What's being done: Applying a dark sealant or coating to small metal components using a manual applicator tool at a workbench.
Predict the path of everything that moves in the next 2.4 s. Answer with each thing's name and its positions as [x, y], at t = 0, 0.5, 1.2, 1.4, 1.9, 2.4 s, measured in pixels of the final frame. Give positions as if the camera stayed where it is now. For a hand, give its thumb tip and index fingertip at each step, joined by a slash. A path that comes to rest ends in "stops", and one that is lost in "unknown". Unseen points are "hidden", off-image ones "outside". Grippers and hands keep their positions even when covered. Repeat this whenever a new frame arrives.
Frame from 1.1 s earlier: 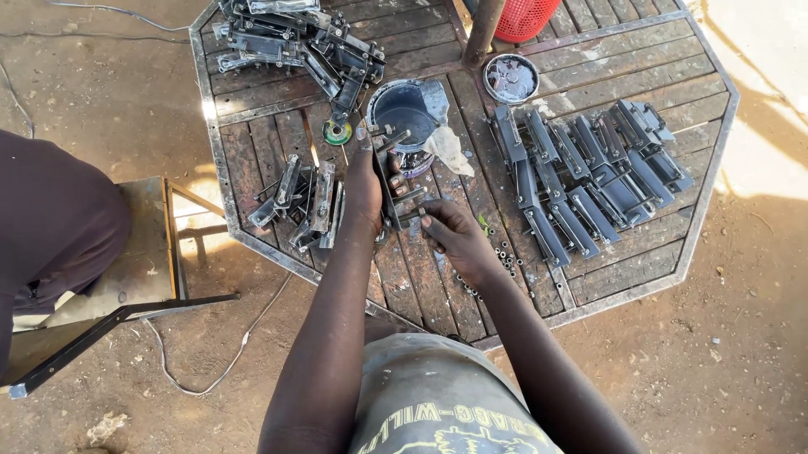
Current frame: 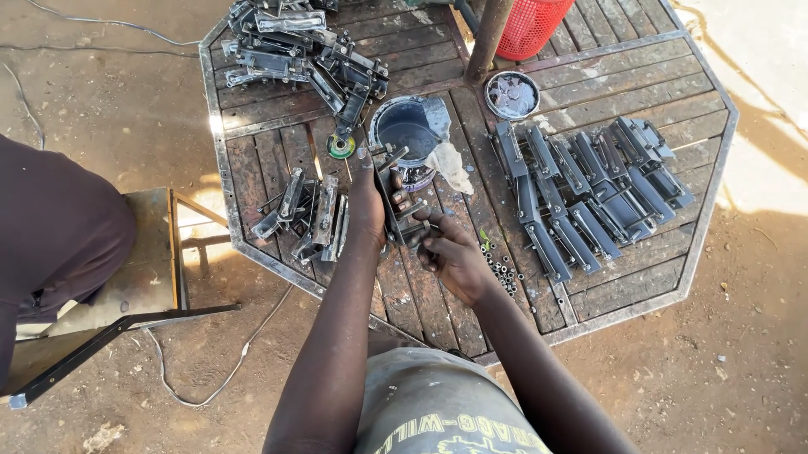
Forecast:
dark metal bracket with bolts: [393, 199] [401, 201] [405, 202] [408, 204] [416, 213] [418, 206]
left hand: [367, 155]/[400, 166] [374, 150]/[408, 177] [383, 153]/[410, 174] [395, 155]/[416, 170] [418, 165]/[428, 178] [421, 159]/[432, 169]
right hand: [426, 239]/[420, 217] [438, 217]/[421, 219] [441, 220]/[422, 222] [455, 230]/[440, 215] [473, 184]/[457, 170] [464, 163]/[463, 170]

